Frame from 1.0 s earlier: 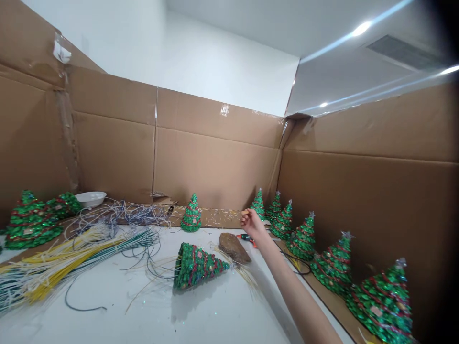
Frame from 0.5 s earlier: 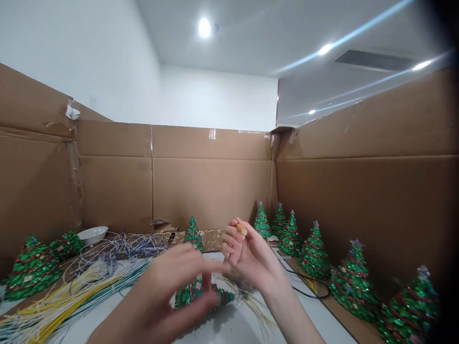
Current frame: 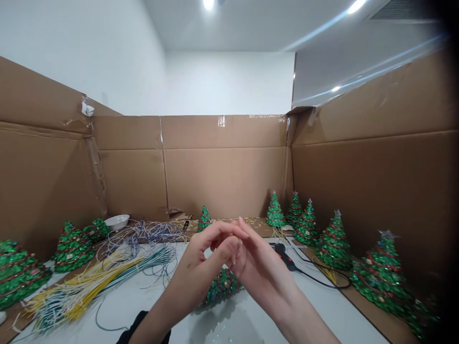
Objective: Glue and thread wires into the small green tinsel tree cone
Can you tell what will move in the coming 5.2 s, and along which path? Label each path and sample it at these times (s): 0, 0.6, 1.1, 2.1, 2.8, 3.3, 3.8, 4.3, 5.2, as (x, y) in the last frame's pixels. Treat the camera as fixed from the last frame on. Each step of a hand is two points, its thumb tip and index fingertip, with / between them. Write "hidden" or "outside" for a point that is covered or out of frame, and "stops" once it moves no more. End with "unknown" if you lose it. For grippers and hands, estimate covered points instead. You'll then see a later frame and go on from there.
small yellow glue tube: (246, 225) (233, 240) (234, 236) hidden hidden hidden hidden hidden hidden
left hand: (236, 236)/(247, 235) (229, 233)/(243, 243) (236, 241)/(242, 242) (185, 259)/(189, 255) (184, 261)/(189, 256) (184, 260)/(190, 256) stops
right hand: (240, 215)/(235, 226) (244, 215)/(235, 225) (241, 217)/(237, 231) (262, 230)/(264, 233) (261, 227)/(267, 234) (263, 228)/(265, 231) (265, 229)/(266, 231) (259, 228)/(265, 235) (264, 230)/(264, 232)

